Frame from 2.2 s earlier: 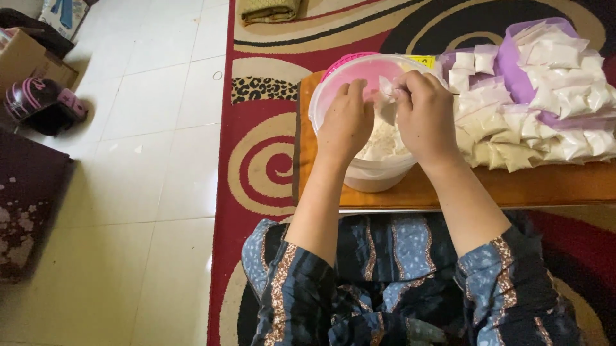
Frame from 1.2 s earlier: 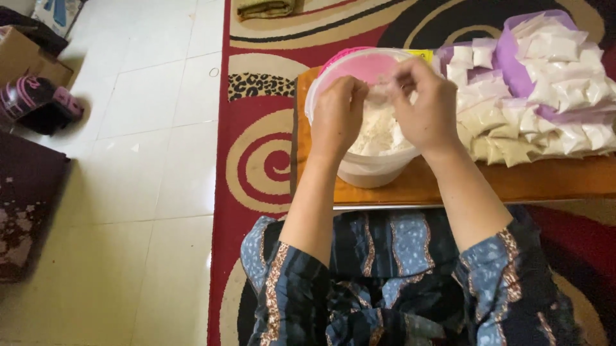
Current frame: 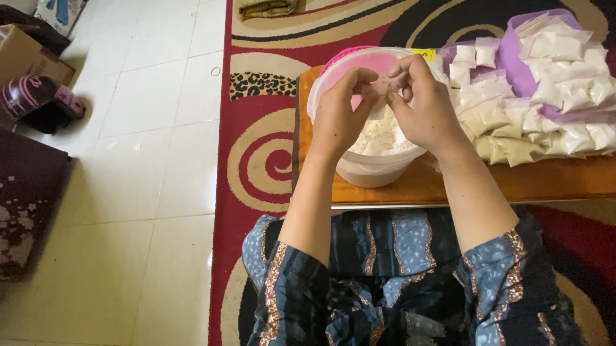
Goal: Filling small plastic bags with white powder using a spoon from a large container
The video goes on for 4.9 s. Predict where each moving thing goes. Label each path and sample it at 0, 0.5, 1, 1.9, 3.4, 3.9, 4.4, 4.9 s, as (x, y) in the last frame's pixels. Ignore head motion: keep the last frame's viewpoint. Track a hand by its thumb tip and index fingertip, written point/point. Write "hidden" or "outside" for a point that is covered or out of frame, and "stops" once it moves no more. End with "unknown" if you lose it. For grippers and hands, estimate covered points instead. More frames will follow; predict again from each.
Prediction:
small plastic bag of white powder: (381, 94) (380, 101) (379, 101) (381, 102) (380, 102) (389, 98) (510, 47) (527, 107)
left hand: (375, 97)/(375, 81) (378, 98)/(375, 78) (379, 102)/(368, 82) (366, 89)/(352, 80) (370, 98)/(366, 86) (365, 88)/(352, 91) (381, 88)/(365, 76) (380, 97)/(366, 91)
right hand: (389, 95)/(394, 76) (385, 93)/(391, 79) (377, 98)/(386, 86) (398, 89)/(401, 74) (382, 94)/(385, 80) (368, 125)/(381, 93) (480, 55)/(488, 23) (524, 112)/(546, 90)

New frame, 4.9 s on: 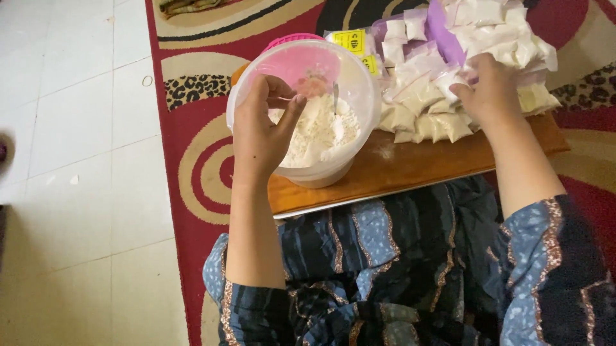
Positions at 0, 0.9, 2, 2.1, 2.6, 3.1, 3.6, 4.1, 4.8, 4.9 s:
small plastic bag of white powder: (454, 85) (446, 95) stops
small clear zip bag: hidden hidden (302, 107) (296, 103) (302, 88) (302, 98) (297, 98) (297, 106) (304, 88) (300, 84)
left hand: (304, 101)/(287, 96) (297, 93)/(285, 90) (291, 101)/(276, 82) (285, 96)/(269, 81) (285, 96)/(265, 85) (296, 97)/(294, 92) (275, 86)/(285, 85) (290, 90)/(294, 88) (287, 97)/(272, 67) (271, 96)/(259, 65)
right hand: (456, 87)/(473, 62) (355, 98)/(369, 95) (308, 105)/(303, 73) (314, 102)/(307, 69) (333, 74)/(338, 49) (310, 96)/(315, 73) (311, 87)/(315, 87) (302, 96)/(304, 87) (328, 78)/(326, 88) (334, 77)/(329, 85)

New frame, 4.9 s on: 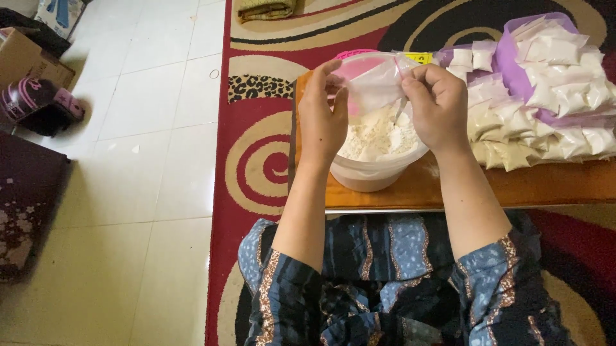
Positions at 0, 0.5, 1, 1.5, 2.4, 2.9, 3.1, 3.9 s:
small clear zip bag: (373, 85) (373, 100) (373, 101) (371, 100) (365, 99) (349, 93) stops
long metal spoon: (398, 111) hidden hidden hidden (402, 106) (391, 99) (388, 96) (394, 79)
left hand: (343, 91)/(340, 62) (386, 118)/(365, 72) (391, 117)/(366, 86) (391, 119)/(363, 93) (384, 98)/(354, 94) (372, 88)/(346, 102) stops
right hand: (407, 82)/(401, 89) (386, 91)/(380, 113) (384, 95)/(378, 115) (381, 94)/(377, 116) (414, 77)/(400, 76) (394, 110)/(380, 114) (402, 81)/(399, 76) (390, 81)/(391, 77)

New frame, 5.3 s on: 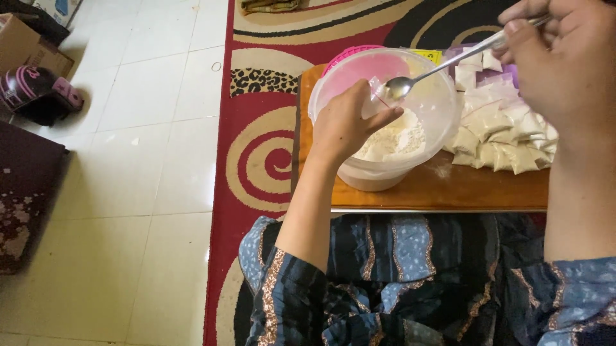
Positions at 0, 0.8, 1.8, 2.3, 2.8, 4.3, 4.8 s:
small clear zip bag: (379, 96) (364, 85) (362, 86) (364, 88) (380, 95) (367, 85) (365, 85)
long metal spoon: (460, 57) (408, 77) (403, 76) (421, 64) (473, 46) (401, 76) (400, 78)
left hand: (401, 113)/(369, 103) (382, 87)/(369, 91) (385, 86)/(364, 94) (389, 92)/(367, 91) (399, 109)/(366, 100) (395, 94)/(368, 93) (393, 92)/(367, 94)
right hand: (520, 23)/(510, 15) (433, 59)/(427, 53) (399, 78)/(398, 78) (442, 45)/(441, 43) (547, 11)/(538, 1) (401, 79)/(401, 79) (408, 72)/(405, 72)

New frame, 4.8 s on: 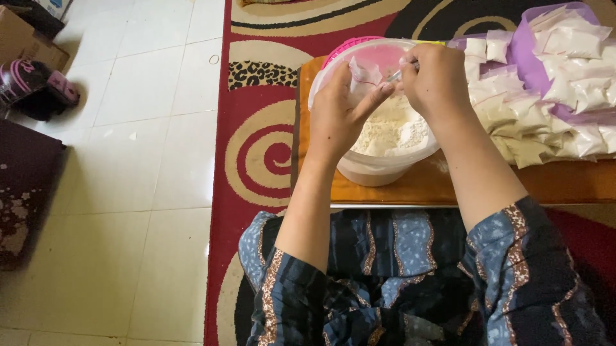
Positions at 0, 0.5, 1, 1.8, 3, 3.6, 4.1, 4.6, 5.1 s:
small clear zip bag: (364, 79) (365, 79) (381, 87) (372, 81) (363, 78) (363, 78) (377, 86) (378, 86) (359, 78)
long metal spoon: (399, 72) (401, 68) (469, 31) (424, 68) (396, 75) (400, 72) (457, 39) (428, 72) (447, 52)
left hand: (393, 86)/(367, 89) (391, 85)/(367, 90) (403, 107)/(368, 93) (394, 92)/(364, 89) (389, 83)/(361, 89) (391, 83)/(362, 88) (399, 104)/(367, 87) (399, 105)/(365, 100) (378, 80)/(367, 86)
right hand: (408, 66)/(405, 66) (422, 56)/(415, 52) outside (449, 50)/(451, 60) (405, 71)/(403, 67) (413, 64)/(409, 65) (522, 15)/outside (467, 47)/(467, 42) (496, 24)/(495, 18)

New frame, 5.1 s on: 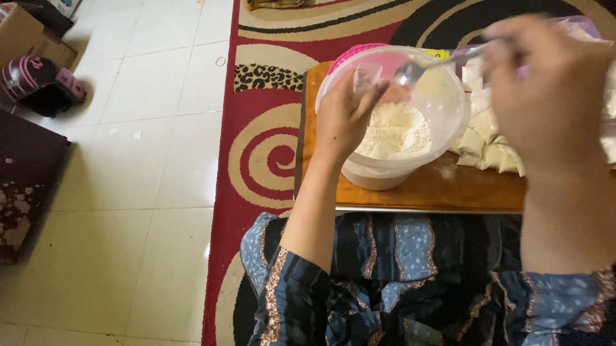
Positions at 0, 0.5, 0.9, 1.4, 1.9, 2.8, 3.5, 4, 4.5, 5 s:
small clear zip bag: (367, 82) (372, 84) (368, 84) (368, 84) (378, 88) (382, 90) (372, 83) (368, 83) (370, 83) (376, 86)
long metal spoon: (454, 59) (421, 72) (403, 79) (406, 76) (436, 58) (431, 81) (412, 82) (403, 82) (406, 77) (439, 52)
left hand: (386, 84)/(374, 90) (397, 89)/(377, 86) (392, 89)/(377, 87) (393, 88)/(374, 90) (402, 101)/(373, 94) (401, 103)/(372, 98) (394, 88)/(373, 84) (392, 83)/(371, 85) (393, 86)/(368, 91) (399, 96)/(366, 97)
right hand: (503, 33)/(502, 27) (406, 88)/(399, 92) (417, 71)/(413, 72) (418, 67)/(415, 71) (475, 38)/(470, 33) (460, 73)/(463, 78) (400, 90)/(393, 93) (414, 72)/(410, 75) (420, 65)/(417, 66) (487, 29)/(475, 22)

